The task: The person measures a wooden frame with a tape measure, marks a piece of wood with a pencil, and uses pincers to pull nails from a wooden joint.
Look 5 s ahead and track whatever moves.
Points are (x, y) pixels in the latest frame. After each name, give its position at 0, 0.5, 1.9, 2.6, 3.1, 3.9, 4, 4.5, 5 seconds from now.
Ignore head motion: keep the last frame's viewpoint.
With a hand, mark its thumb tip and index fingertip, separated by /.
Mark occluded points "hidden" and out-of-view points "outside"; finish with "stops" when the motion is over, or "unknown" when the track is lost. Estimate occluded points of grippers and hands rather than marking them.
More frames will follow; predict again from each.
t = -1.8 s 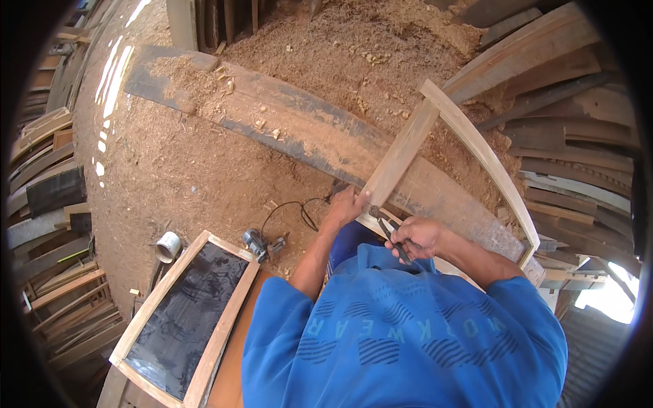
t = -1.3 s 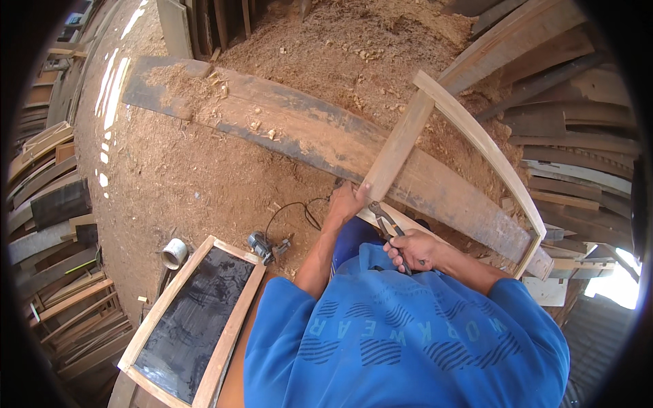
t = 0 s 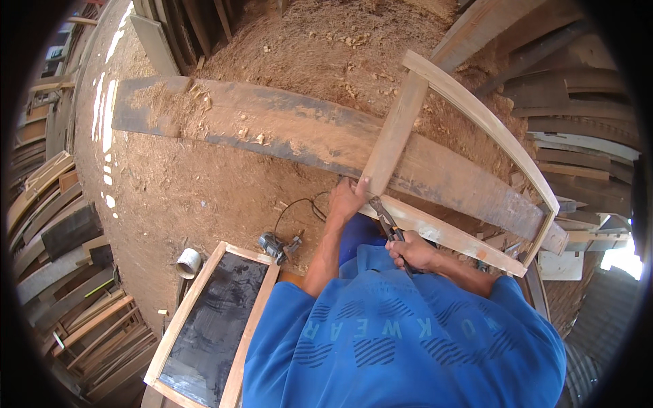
metal pincers: (390, 225) (385, 222) (367, 225) (438, 186) (441, 183) (438, 117) (436, 113) (432, 115) (426, 120)
long pale grooved wooden rail: (493, 122) (502, 132) (505, 134) (514, 140) (517, 142) (490, 128) stops
long wooden rail with orange and white patches: (454, 239) (461, 239) (462, 239) (470, 242) (479, 243) (447, 240) (448, 239) (447, 238) (454, 236)
wide short wooden crosspiece: (395, 134) (382, 126) (385, 130) (390, 130) (371, 129) (384, 155) stops
narrow short wooden crosspiece: (539, 240) (548, 247) (551, 240) (560, 247) (564, 237) (551, 218) stops
left hand: (366, 180)/(354, 189) (353, 172)/(348, 178) (354, 183)/(350, 186) (359, 147)/(342, 142) (384, 69)/(378, 74) (394, 85)/(388, 95) stops
right hand: (390, 244)/(391, 250) (388, 218)/(381, 233) (367, 246)/(371, 250) (434, 201)/(427, 189) (442, 197)/(437, 188) (445, 127)/(442, 125) (445, 125)/(441, 122) (433, 128)/(433, 123) (429, 133)/(429, 129)

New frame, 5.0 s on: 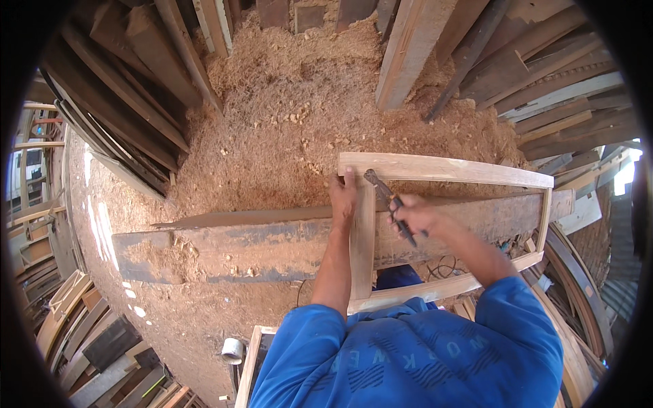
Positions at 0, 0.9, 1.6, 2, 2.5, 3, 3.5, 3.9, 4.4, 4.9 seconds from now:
metal pincers: (389, 201) (382, 204) (383, 205) (397, 198) (407, 193) (401, 204) (422, 237) (468, 245) (474, 300) (448, 299)
long pale grooved wooden rail: (454, 169) (455, 170) (458, 170) (460, 170) (458, 169) (462, 170) (464, 171) (471, 169) (503, 180) (500, 177)
long wooden rail with orange and white patches: (449, 287) (450, 286) (450, 286) (453, 286) (453, 287) (456, 287) (461, 285) (470, 282) (478, 285) (474, 280)
wide short wooden crosspiece: (362, 239) (364, 239) (363, 238) (365, 238) (363, 239) (365, 237) (360, 238) (349, 235) (343, 236) (337, 242)
narrow short wooden crosspiece: (545, 219) (546, 220) (547, 222) (549, 222) (548, 221) (549, 224) (551, 222) (560, 222) (571, 232) (564, 225)
left hand: (348, 168)/(349, 176) (345, 167)/(347, 174) (344, 167)/(348, 177) (345, 168)/(349, 177) (344, 167)/(348, 177) (343, 166)/(349, 174) (343, 168)/(343, 172) (345, 167)/(333, 162) (348, 169)/(342, 142) (380, 149)/(363, 147)
right hand: (395, 214)/(395, 209) (382, 226)/(384, 223) (379, 220)/(380, 214) (388, 204)/(388, 200) (409, 201)/(399, 200) (390, 211)/(393, 212) (410, 247)/(409, 242) (450, 244)/(450, 242) (471, 292)/(465, 293) (444, 281)/(440, 281)

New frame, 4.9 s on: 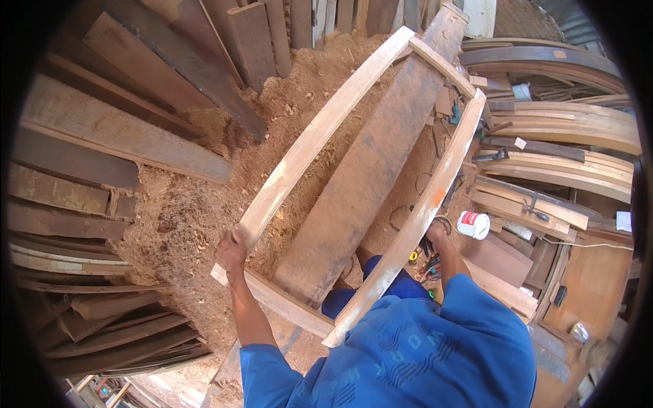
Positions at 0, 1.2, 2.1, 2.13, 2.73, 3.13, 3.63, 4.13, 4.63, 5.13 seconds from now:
metal pincers: (428, 245) (450, 252) stops
long pale grooved wooden rail: (311, 139) (281, 137) (255, 145) (255, 146) (252, 146) (236, 111) (230, 108) (236, 113) (221, 132) (167, 166)
long wooden rail with orange and white patches: (417, 224) (405, 220) (295, 165) (295, 166) (277, 166) (268, 166) stops
wide short wooden crosspiece: (287, 306) (260, 325) hidden hidden hidden hidden (185, 249) stops
narrow short wooden crosspiece: (443, 66) (434, 57) (398, 12) (395, 13) (351, 19) (325, 24) (310, 18) (301, 28) (292, 35) (335, 61)
left hand: (237, 228)/(233, 234) (217, 201)/(213, 210) (180, 273)/(152, 280) (186, 270)/(157, 274) (212, 222)/(196, 220) (194, 205)/(178, 203) (191, 213)/(175, 212) (224, 169)/(208, 164) (216, 232)/(208, 221) (215, 259)/(206, 250)
right hand: (419, 223)/(417, 225) (424, 188)/(412, 191) (300, 150)/(299, 153) (300, 150)/(299, 154) (291, 114)/(276, 125) (277, 61)/(255, 78) (254, 68)/(234, 87) (241, 138)/(243, 135) (316, 52)/(322, 25) (350, 68)/(351, 50)

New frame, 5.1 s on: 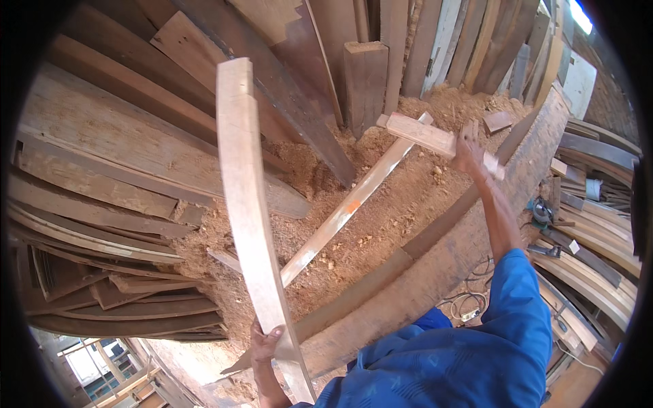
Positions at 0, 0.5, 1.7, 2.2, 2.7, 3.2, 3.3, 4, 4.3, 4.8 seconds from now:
long pale grooved wooden rail: (248, 219) (302, 215) (357, 229) (395, 300) (425, 339) (443, 316) (454, 303) (510, 252) (527, 226) (541, 200)
narrow short wooden crosspiece: (439, 142) (461, 121) (415, 132) stops
left hand: (284, 326)/(274, 309) (314, 321)/(302, 309) (340, 315)/(339, 310) (350, 339)/(358, 330) (323, 381)/(309, 358) (361, 356)/(354, 332) (377, 344)/(365, 320) (437, 286)/(443, 261) (465, 256)/(472, 230) (479, 227)/(489, 201)
right hand: (452, 159)/(459, 138) (425, 146)/(433, 143) (401, 234)/(397, 228) (388, 311)/(375, 302) (459, 299)/(447, 285) (429, 309)/(426, 302) (428, 313)/(424, 310) (454, 329)/(450, 328) (452, 340)/(448, 342) (420, 361)/(417, 360)

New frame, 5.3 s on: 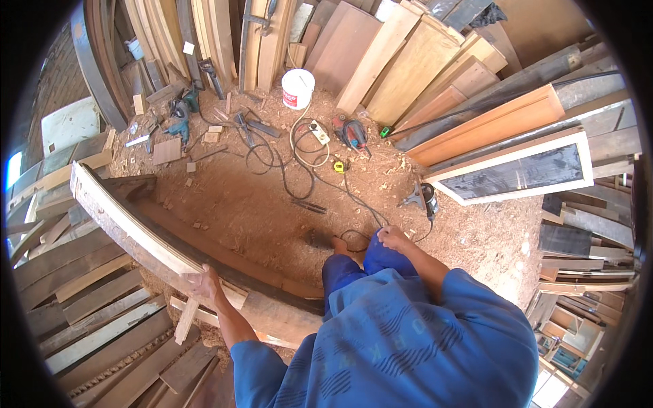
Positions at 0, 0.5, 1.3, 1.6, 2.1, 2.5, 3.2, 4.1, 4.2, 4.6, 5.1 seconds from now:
long pale grooved wooden rail: (135, 233) (155, 251) (155, 251) (155, 251) (155, 251) (155, 251) (155, 251) (164, 250) (166, 250) (170, 244) (153, 239)
grey electric router: (425, 201) (425, 201) (425, 201) (425, 201) (426, 199) (439, 198) (342, 213) (250, 249) (246, 249) (247, 255) (323, 234)
left hand: (204, 267)/(179, 275) (227, 280)/(201, 288) (320, 318)/(294, 329) (308, 335)/(287, 345) (323, 326)/(298, 337) (323, 325)/(302, 336) (262, 300)/(242, 321) (222, 282)/(215, 283) (219, 283)/(215, 280) (219, 280)/(221, 279) (311, 299)/(328, 302)
right hand: (378, 233)/(378, 237) (436, 223)/(433, 225) (458, 220)/(457, 223) (443, 223)/(440, 228) (430, 212)/(426, 214) (445, 202)/(445, 204) (398, 253)/(383, 228) (295, 274)/(288, 262) (289, 277)/(282, 265) (290, 276)/(287, 270) (340, 245)/(339, 239)

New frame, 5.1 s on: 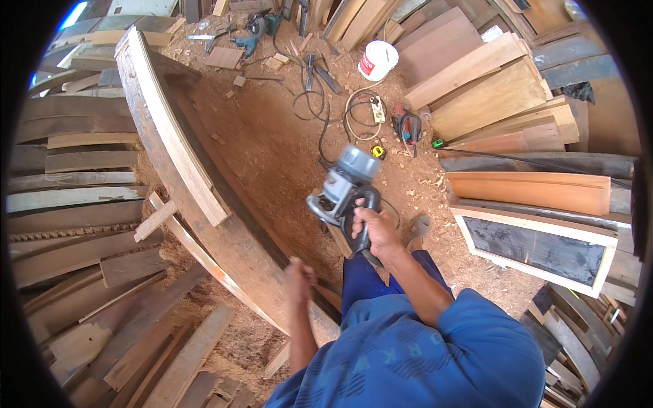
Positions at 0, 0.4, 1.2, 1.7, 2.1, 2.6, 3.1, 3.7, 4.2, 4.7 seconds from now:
grey electric router: (345, 189) (449, 183) (475, 224) (450, 215) (430, 198) (423, 190) (409, 204) (428, 186) stops
black power cord: (393, 211) (388, 242) (308, 200) (309, 211) (297, 230) (296, 236) (346, 265) (307, 259) (351, 238) (339, 227)
left hand: (292, 258)/(307, 270) (392, 213)/(413, 215) (270, 117)/(300, 106) (322, 140)/(350, 142) (329, 206)/(335, 204) (338, 211)/(345, 209) (388, 228)/(393, 228) (338, 165)/(359, 176) (394, 204)/(397, 210) (369, 167)/(388, 178)
right hand: (357, 210)/(358, 205) (465, 202)/(461, 199) (473, 227)/(472, 233) (453, 229)/(454, 225) (432, 210)/(433, 204) (409, 206)/(411, 198) (399, 226)/(400, 217) (381, 252)/(375, 255) (406, 175)/(391, 176) (395, 207)/(388, 215)

